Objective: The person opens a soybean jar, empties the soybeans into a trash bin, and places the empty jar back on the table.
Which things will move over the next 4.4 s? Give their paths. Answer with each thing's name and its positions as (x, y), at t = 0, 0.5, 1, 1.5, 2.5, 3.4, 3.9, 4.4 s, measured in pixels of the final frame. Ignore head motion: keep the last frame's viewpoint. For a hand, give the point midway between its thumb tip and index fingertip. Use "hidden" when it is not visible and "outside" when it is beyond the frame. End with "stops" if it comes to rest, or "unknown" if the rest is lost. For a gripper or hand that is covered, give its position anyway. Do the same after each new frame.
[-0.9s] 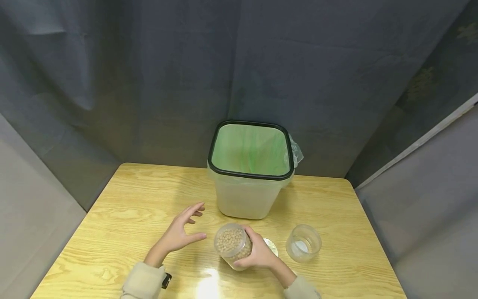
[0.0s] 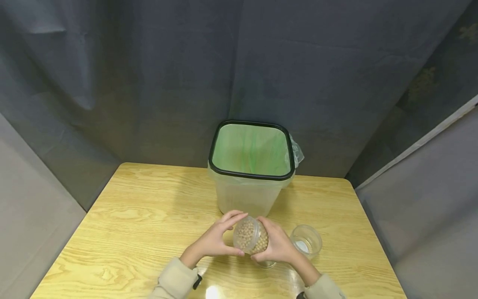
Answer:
clear jar of soybeans: (252, 237) (251, 238) (250, 234) (255, 233) (260, 225) stops
clear round plastic lid: (246, 233) (243, 236) (243, 229) (248, 229) (251, 222) (249, 222) (249, 224) (248, 220)
left hand: (253, 230) (256, 233) (255, 223) (257, 230) (259, 221) (260, 220) (262, 219) (260, 215)
right hand: (259, 235) (258, 236) (258, 231) (261, 230) (265, 224) stops

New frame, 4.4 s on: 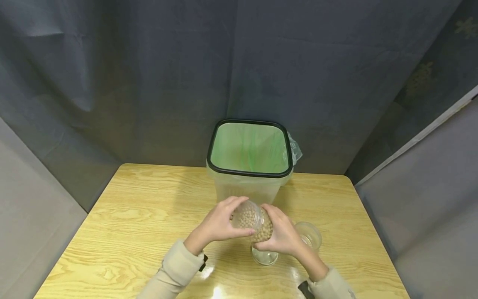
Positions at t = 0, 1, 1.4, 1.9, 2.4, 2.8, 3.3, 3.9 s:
clear jar of soybeans: (257, 224) (263, 225) (265, 225) (267, 225) stops
clear round plastic lid: (246, 218) (207, 215) (207, 227) (204, 237) stops
left hand: (259, 213) (222, 213) (218, 223) (218, 234) (217, 231) (215, 215) (214, 193) (212, 165)
right hand: (263, 223) (269, 223) (271, 224) (272, 225) (274, 225) stops

